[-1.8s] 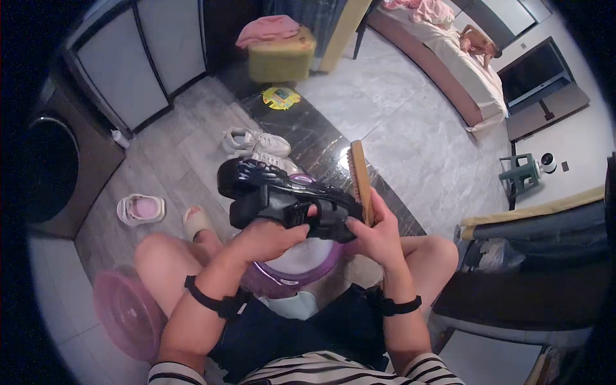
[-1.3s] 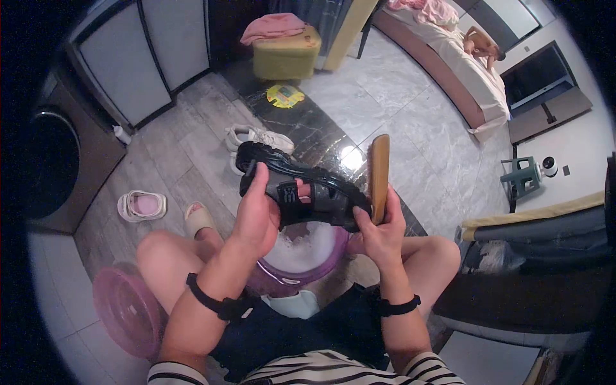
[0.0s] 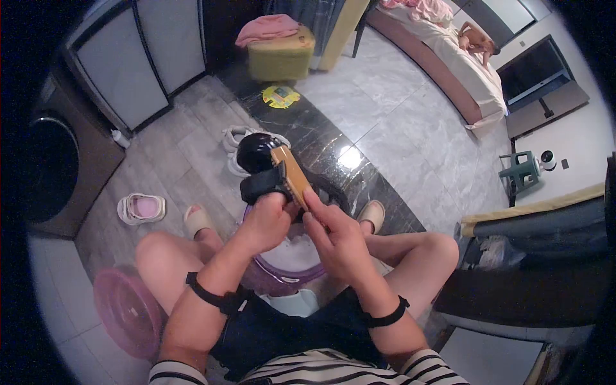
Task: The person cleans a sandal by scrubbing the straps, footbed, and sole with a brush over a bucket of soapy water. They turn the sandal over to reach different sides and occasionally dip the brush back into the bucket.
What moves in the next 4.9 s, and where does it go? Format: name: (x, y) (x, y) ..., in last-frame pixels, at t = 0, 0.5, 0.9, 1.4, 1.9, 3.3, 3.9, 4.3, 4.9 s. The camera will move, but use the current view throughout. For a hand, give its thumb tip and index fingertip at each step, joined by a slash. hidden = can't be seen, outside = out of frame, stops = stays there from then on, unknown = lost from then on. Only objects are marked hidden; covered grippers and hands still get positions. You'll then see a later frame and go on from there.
black sandal: (279, 178) (278, 167) (280, 162) (275, 167) (295, 214) (281, 195) (302, 220) (278, 187) (306, 195)
wooden scrub brush: (294, 179) (303, 188) (293, 178) (321, 193) (312, 187) (300, 186) (309, 143) (313, 218) (372, 191)
left hand: (293, 204)/(293, 202) (292, 204)/(289, 205) (290, 199)/(296, 192) (288, 187)/(291, 174) (294, 211)/(300, 192) (263, 154)/(278, 165) (294, 165)/(302, 180) (258, 148)/(275, 160) (298, 172)/(303, 173)
right hand: (307, 224)/(308, 191) (316, 231)/(311, 197) (312, 226)/(306, 194) (336, 235)/(338, 205) (335, 223)/(332, 198) (314, 229)/(311, 201) (321, 177)/(321, 153) (332, 258)/(329, 234) (348, 226)/(369, 192)

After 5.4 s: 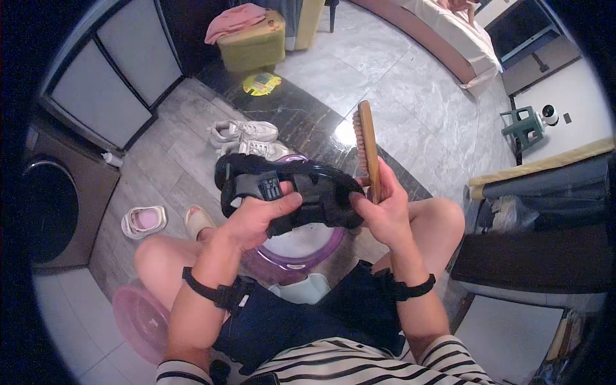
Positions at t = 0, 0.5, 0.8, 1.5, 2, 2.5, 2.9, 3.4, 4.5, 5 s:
black sandal: (291, 194) (258, 185) (250, 186) (255, 185) (252, 181) (250, 183) (246, 172) (252, 157) (260, 158) (256, 162)
wooden scrub brush: (368, 150) (328, 158) (294, 167) (301, 173) (307, 166) (302, 146) (306, 199) (305, 227) (258, 175) (284, 136)
left hand: (300, 196)/(305, 186) (294, 202)/(300, 173) (290, 199)/(292, 182) (292, 199)/(297, 178) (281, 191)/(285, 188) (277, 194)/(280, 194) (263, 191)/(265, 174) (243, 171)/(254, 148) (238, 152)/(255, 142) (239, 151)/(258, 141)
right hand: (352, 197)/(367, 156) (340, 200)/(346, 162) (312, 208)/(308, 181) (310, 216)/(309, 185) (314, 202)/(315, 175) (313, 176)/(314, 151) (306, 212)/(309, 204) (310, 238)/(310, 230) (280, 214)/(275, 186) (290, 178)/(291, 150)

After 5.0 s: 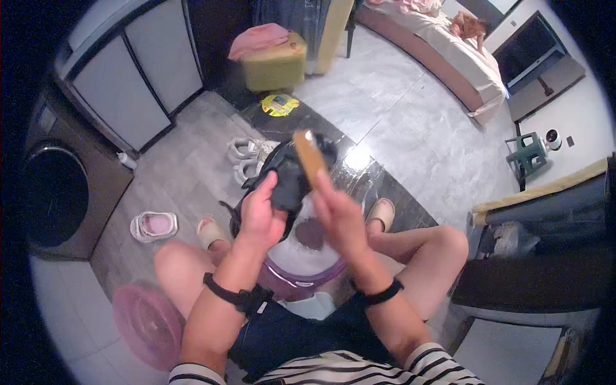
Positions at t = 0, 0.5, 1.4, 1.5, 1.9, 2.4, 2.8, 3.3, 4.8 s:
black sandal: (283, 183) (284, 184) (301, 191) (298, 196) (282, 189) (297, 195) (310, 194) (331, 194) (261, 172)
wooden scrub brush: (312, 162) (336, 151) (346, 140) (326, 156) (306, 177) (346, 133) (343, 140) hidden (304, 220)
left hand: (268, 172)/(286, 163) (267, 178)/(285, 169) (286, 179)/(312, 182) (281, 180)/(313, 190) (276, 178)/(291, 199) (272, 174)/(301, 185) (280, 177)/(311, 187) (275, 167)/(286, 172) (213, 162)/(259, 144)
right hand: (314, 201)/(318, 175) (341, 187)/(350, 159) (348, 175)/(361, 143) (339, 195)/(338, 167) (328, 215)/(320, 194) (348, 163)/(356, 141) (318, 196)/(329, 170) (350, 177)/(342, 173) (334, 265)/(328, 228)

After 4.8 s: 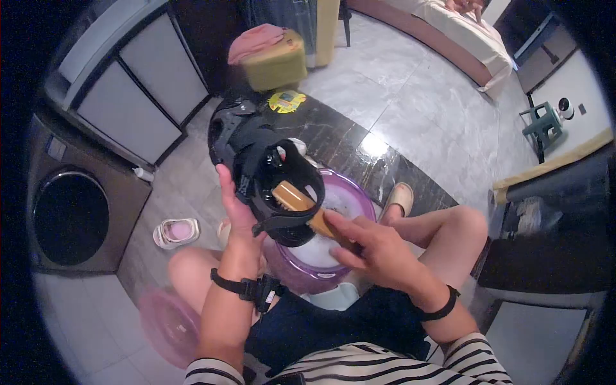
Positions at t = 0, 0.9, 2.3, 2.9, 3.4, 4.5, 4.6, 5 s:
black sandal: (262, 168) (269, 171) (266, 170) (269, 171) (264, 170) (280, 181) (264, 172) (222, 172)
wooden scrub brush: (308, 210) (298, 190) (289, 202) (292, 200) (287, 208) (309, 195) (292, 203) (345, 217)
left hand: (215, 164)/(258, 141) (225, 170)/(273, 150) (227, 170)/(268, 154) (228, 171)/(276, 156) (228, 169)/(275, 152) (240, 173)/(279, 159) (227, 169)/(268, 153) (179, 191)/(227, 157)
right hand: (342, 253)/(332, 216) (307, 221)/(315, 212) (308, 240)/(312, 235) (306, 239)/(315, 241) (306, 251)/(308, 243) (310, 226)/(313, 218) (306, 242)/(303, 232) (365, 242)/(359, 227)

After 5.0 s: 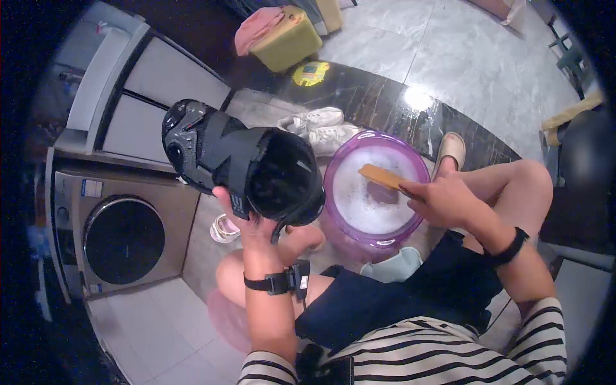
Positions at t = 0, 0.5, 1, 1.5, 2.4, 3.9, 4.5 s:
black sandal: (243, 162) (245, 176) (263, 167) (279, 162) (288, 153) (303, 152) (343, 176)
wooden scrub brush: (389, 180) (391, 188) (375, 183) (383, 186) (330, 202) (377, 169) (336, 157)
left hand: (204, 191)/(244, 146) (214, 219)/(258, 160) (220, 197)/(268, 147) (250, 153)/(278, 138) (258, 143)/(290, 132) (317, 173)/(298, 137) (332, 185)/(342, 149)
right hand: (414, 205)/(405, 189) (402, 206)/(401, 198) (387, 203)/(387, 187) (411, 218)/(406, 196) (368, 245)/(356, 219) (414, 238)/(410, 197) (398, 178)/(372, 158)

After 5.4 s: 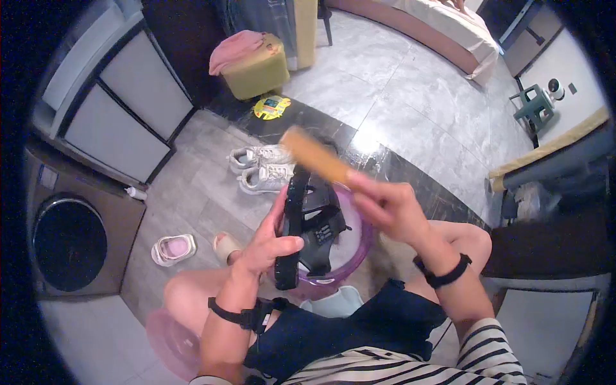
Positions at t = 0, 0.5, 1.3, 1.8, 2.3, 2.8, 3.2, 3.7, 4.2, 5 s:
black sandal: (310, 214) (317, 212) (312, 212) (308, 188) (306, 192) (305, 195) (299, 197) (306, 217) stops
wooden scrub brush: (322, 161) (363, 141) (338, 157) (362, 165) (356, 170) (352, 175) (353, 176) (315, 162) (314, 163) (333, 155)
left hand: (301, 244)/(297, 191) (304, 254)/(295, 186) (310, 247)/(291, 184) (301, 235)/(268, 176) (297, 236)/(269, 176) (297, 237)/(270, 177) (305, 234)/(269, 178) (299, 236)/(305, 199) (299, 233)/(303, 199) (299, 234)/(309, 207)
right hand: (356, 203)/(350, 179) (382, 179)/(380, 157) (363, 204)/(364, 173) (372, 208)/(375, 179) (366, 218)/(379, 177) (366, 218)/(376, 181) (367, 214)/(378, 179) (346, 203)/(345, 174) (343, 197)/(341, 170) (350, 192)/(354, 162)

